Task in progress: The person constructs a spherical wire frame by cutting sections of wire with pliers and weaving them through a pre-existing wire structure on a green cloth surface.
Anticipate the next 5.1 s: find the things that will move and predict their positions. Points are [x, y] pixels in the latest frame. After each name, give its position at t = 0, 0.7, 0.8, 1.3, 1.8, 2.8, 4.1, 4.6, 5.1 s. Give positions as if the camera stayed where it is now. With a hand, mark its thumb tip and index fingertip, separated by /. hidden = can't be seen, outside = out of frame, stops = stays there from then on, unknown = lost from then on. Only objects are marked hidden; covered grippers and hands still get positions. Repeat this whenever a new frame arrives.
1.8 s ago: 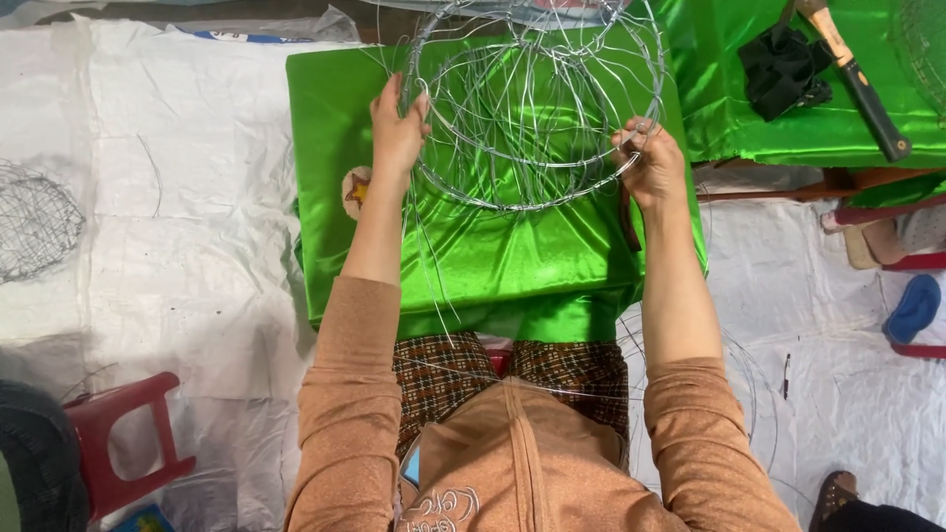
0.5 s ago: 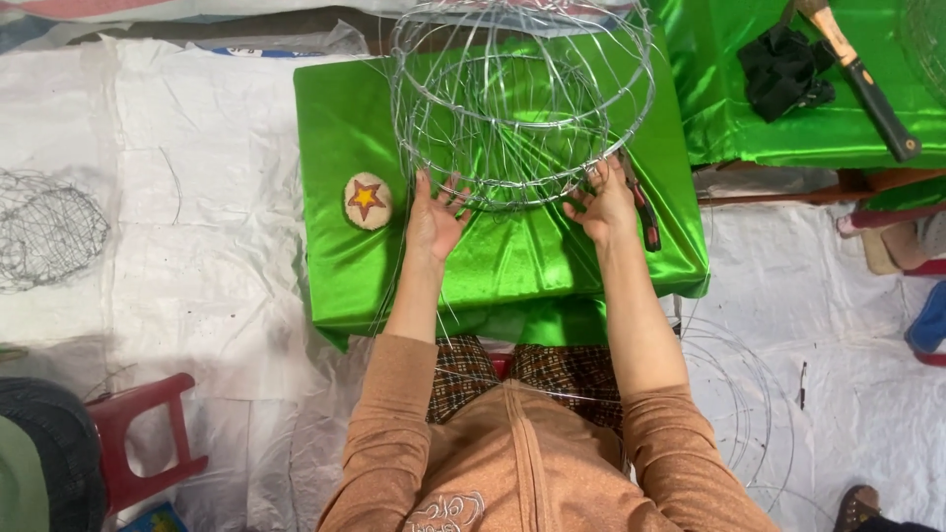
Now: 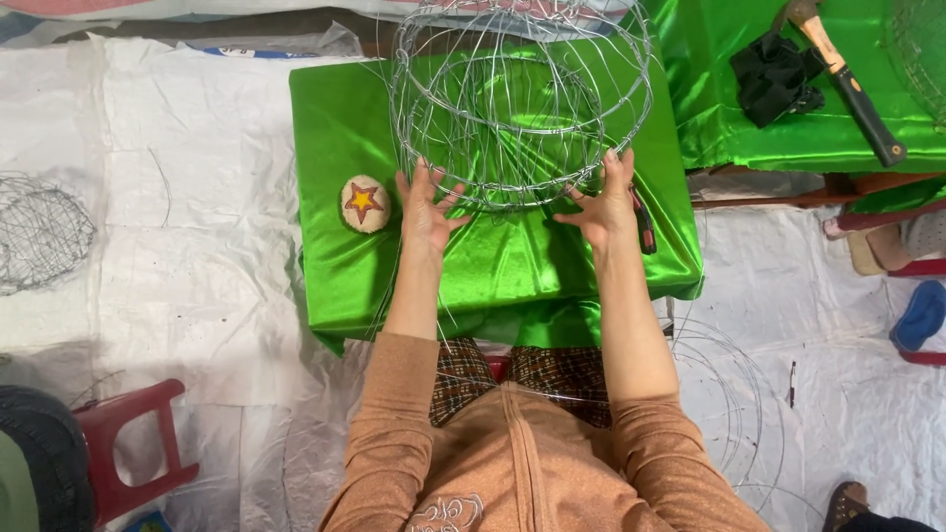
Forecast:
spherical silver wire frame: [520, 92] [555, 96] [554, 101] [554, 112] [543, 121] [526, 94] [547, 53] [547, 50] [539, 86]
left hand: [419, 159]/[400, 175] [500, 207]/[447, 208] [513, 223]/[458, 220] [523, 240]/[470, 235] [416, 119]/[420, 125] [433, 193]/[415, 161] [462, 183]/[456, 169] [504, 164]/[477, 152] [479, 203]/[459, 190]
right hand: [613, 146]/[634, 149] [658, 144]/[646, 138] [663, 143]/[649, 136] [677, 164]/[679, 163] [564, 248]/[588, 230] [492, 236]/[499, 204] [591, 146]/[566, 133] [579, 156]/[570, 142] [530, 209]/[526, 182]

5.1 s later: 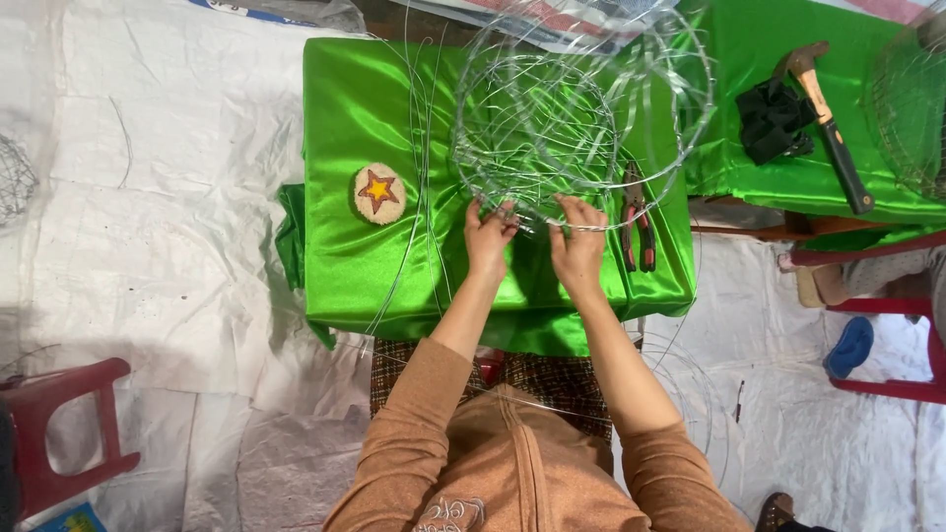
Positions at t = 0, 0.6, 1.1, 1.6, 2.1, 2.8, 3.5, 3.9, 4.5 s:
spherical silver wire frame: [579, 106] [569, 116] [570, 113] [566, 122] [558, 106] [554, 121] [537, 111] [525, 97] [544, 92]
left hand: [501, 213]/[479, 197] [489, 224]/[461, 205] [503, 222]/[498, 199] [494, 213]/[490, 201] [490, 201]/[489, 189] [496, 211]/[492, 214] [493, 202]/[499, 209] [480, 198]/[465, 181] [482, 214]/[482, 194]
right hand: [554, 226]/[556, 199] [500, 229]/[516, 172] [501, 222]/[510, 167] [489, 224]/[507, 173] [491, 207]/[507, 170] [493, 212]/[500, 174] [486, 223]/[487, 175] [479, 202]/[480, 169] [537, 244]/[535, 232]

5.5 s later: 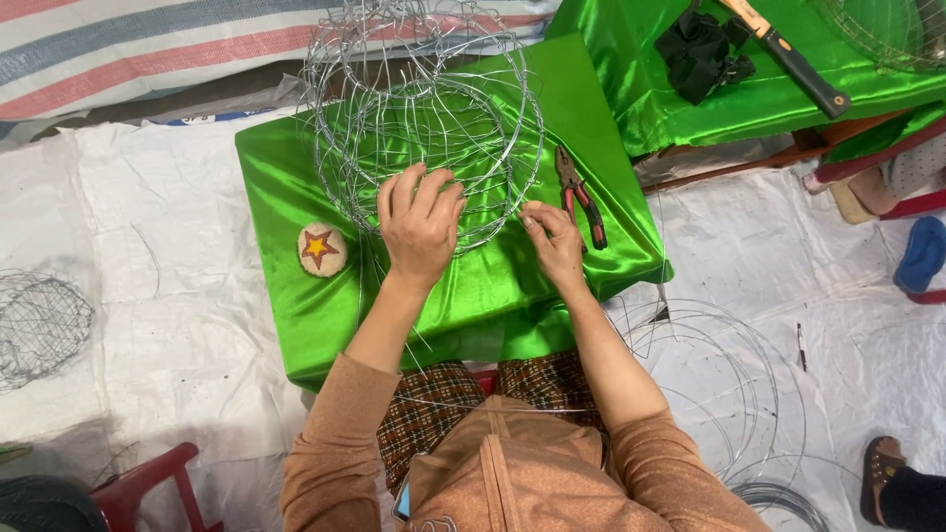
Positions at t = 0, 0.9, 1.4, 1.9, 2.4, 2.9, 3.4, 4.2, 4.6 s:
spherical silver wire frame: [424, 121] [414, 117] [418, 127] [420, 127] [398, 134] [382, 134] [385, 138] [398, 156] [399, 157]
red and black handled pliers: [576, 194] [576, 194] [576, 194] [576, 194] [576, 194] [576, 194] [573, 186] [584, 236] [527, 279]
left hand: [466, 196]/[457, 190] [446, 193]/[439, 185] [497, 271]/[495, 251] [501, 238]/[495, 228] [479, 240]/[481, 232] [469, 252]/[473, 247] [461, 255]/[463, 242] [467, 266]/[471, 256] [503, 279]/[491, 266]
right hand: [525, 219]/[520, 216] [520, 215]/[520, 206] [520, 214]/[520, 203] [518, 217]/[519, 205] [522, 204]/[513, 203] [489, 222]/[482, 222] [569, 208]/[575, 204] [583, 245]/[573, 246] [530, 325]/[542, 320]

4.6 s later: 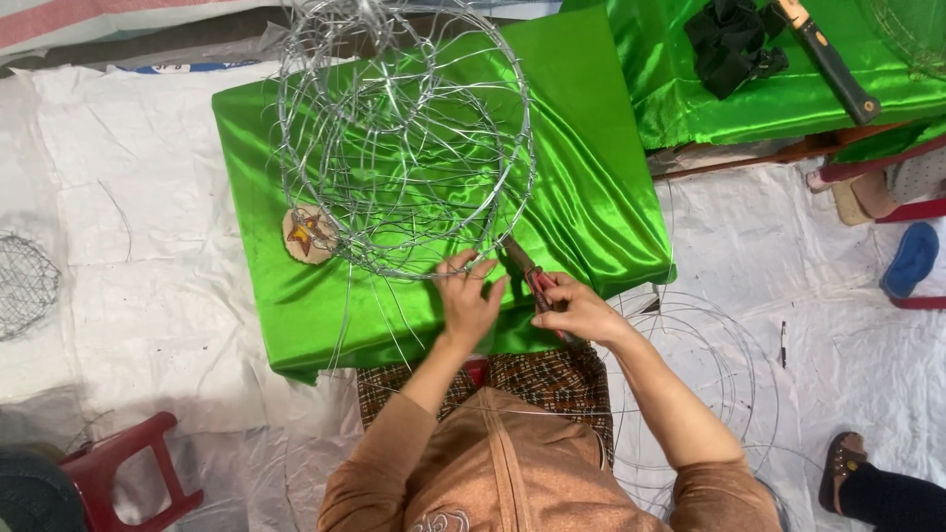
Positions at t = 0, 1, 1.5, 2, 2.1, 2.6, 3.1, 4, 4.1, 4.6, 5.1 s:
spherical silver wire frame: [404, 136] [409, 142] [420, 146] [428, 154] [429, 152] [415, 145] [405, 142] [392, 142] [396, 145] [395, 144] [369, 129]
red and black handled pliers: [535, 278] [516, 267] [515, 261] [519, 261] [520, 267] [539, 270] [532, 268] [519, 265] [521, 265] [551, 250] [530, 229]
left hand: [507, 275]/[496, 260] [489, 277]/[496, 271] [498, 278]/[501, 275] [506, 280]/[505, 275] [507, 280]/[507, 275] [493, 277]/[502, 267] [476, 248]/[477, 225] [469, 258]/[473, 236] [470, 259]/[475, 238] [475, 255]/[474, 236] [465, 246]/[468, 239]
right hand: [534, 326]/[546, 320] [523, 316]/[534, 309] [521, 309]/[531, 301] [533, 306]/[546, 297] [536, 313]/[549, 305] [546, 323]/[554, 305] [551, 321]/[554, 303] [547, 316]/[544, 297] [542, 308]/[541, 296] [563, 302]/[565, 288] [536, 280]/[545, 263]

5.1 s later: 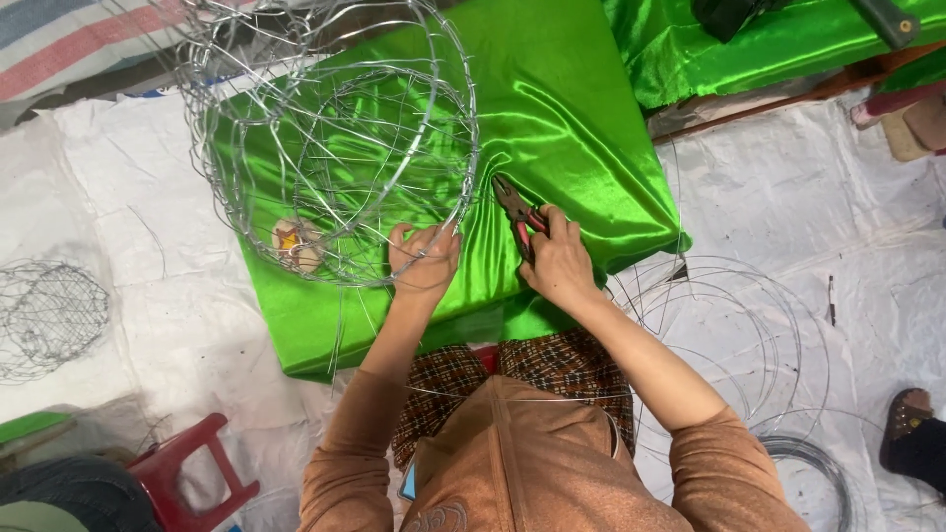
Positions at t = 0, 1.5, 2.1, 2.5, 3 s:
spherical silver wire frame: [337, 136] [263, 111] [235, 100] [243, 98] [251, 95]
red and black handled pliers: [520, 216] [433, 226] [432, 214] [439, 224] [447, 225]
left hand: [452, 242]/[454, 235] [349, 225]/[365, 208] [346, 196]/[355, 182] [346, 195]/[360, 179] [355, 190]/[379, 178]
right hand: [530, 268]/[538, 250] [490, 237]/[496, 236] [488, 254]/[491, 240] [474, 284]/[467, 273] [477, 279]/[476, 268]

